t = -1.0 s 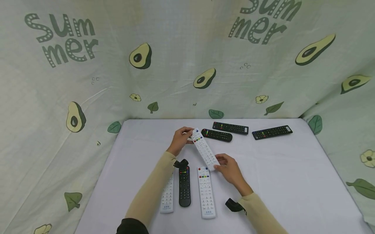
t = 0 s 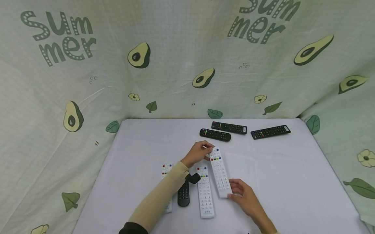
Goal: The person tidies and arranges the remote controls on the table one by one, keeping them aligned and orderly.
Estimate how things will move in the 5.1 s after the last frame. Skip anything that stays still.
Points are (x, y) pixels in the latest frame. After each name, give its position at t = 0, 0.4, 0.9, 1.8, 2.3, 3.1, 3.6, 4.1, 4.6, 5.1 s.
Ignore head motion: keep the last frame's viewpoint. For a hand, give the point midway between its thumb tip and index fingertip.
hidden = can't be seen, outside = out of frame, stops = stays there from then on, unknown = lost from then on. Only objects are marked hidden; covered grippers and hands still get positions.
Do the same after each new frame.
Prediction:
white remote control: (220, 173) (224, 180) (225, 187) (225, 192) stops
left hand: (216, 150) (220, 156) (223, 162) (223, 167) (223, 169) (218, 157) (203, 140) (200, 133) (203, 132) (204, 133)
right hand: (230, 191) (232, 200) (233, 207) (235, 211) (235, 210) (241, 189) (240, 158) (236, 139) (231, 136) (231, 137)

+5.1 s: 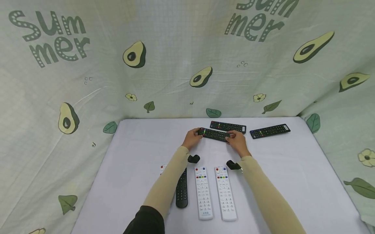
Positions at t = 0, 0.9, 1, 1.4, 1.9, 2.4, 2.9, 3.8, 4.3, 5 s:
rounded black remote control: (214, 135) (219, 141) (220, 143) (225, 151) (231, 160) (235, 168) (239, 177) (245, 188) (245, 189) (244, 192)
left hand: (202, 133) (204, 135) (205, 136) (211, 141) (219, 146) (226, 152) (235, 158) (243, 168) (243, 169) (244, 172)
right hand: (230, 136) (235, 146) (236, 147) (242, 159) (246, 170) (248, 181) (250, 191) (255, 203) stops

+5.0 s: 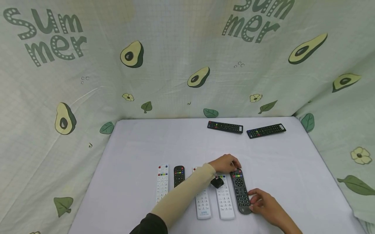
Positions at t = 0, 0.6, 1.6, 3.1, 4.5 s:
long black remote with white label: (225, 127) (225, 127) (225, 127) (224, 132) (242, 164)
left hand: (241, 171) (231, 158) (208, 131) (209, 129) (227, 148)
right hand: (251, 204) (252, 182) (247, 134) (244, 135) (263, 177)

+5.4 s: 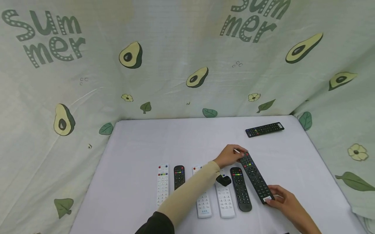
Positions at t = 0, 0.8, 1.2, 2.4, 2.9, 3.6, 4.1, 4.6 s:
long black remote with white label: (256, 177) (258, 183) (259, 185) (260, 188) stops
left hand: (249, 155) (256, 161) (257, 163) (253, 162) (244, 154) (241, 143) (244, 139) (244, 138)
right hand: (270, 197) (271, 204) (272, 206) (276, 188) (282, 152) (291, 125) (285, 123) (284, 125)

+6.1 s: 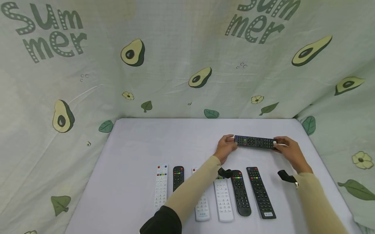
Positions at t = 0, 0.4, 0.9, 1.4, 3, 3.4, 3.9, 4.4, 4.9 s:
long black remote with white label: (255, 142) (255, 151) (258, 164) (264, 174) (280, 189) (279, 192) stops
left hand: (239, 141) (237, 145) (239, 152) (248, 156) (273, 165) (275, 169) (272, 168) (251, 155) (225, 142)
right hand: (278, 142) (279, 155) (280, 172) (284, 188) (291, 212) (291, 215) (297, 215) (296, 196) (292, 175)

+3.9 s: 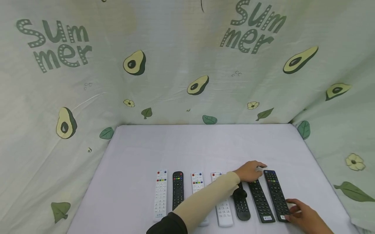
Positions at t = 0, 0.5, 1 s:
left hand: (269, 171) (247, 159) (222, 146)
right hand: (294, 217) (292, 198) (288, 178)

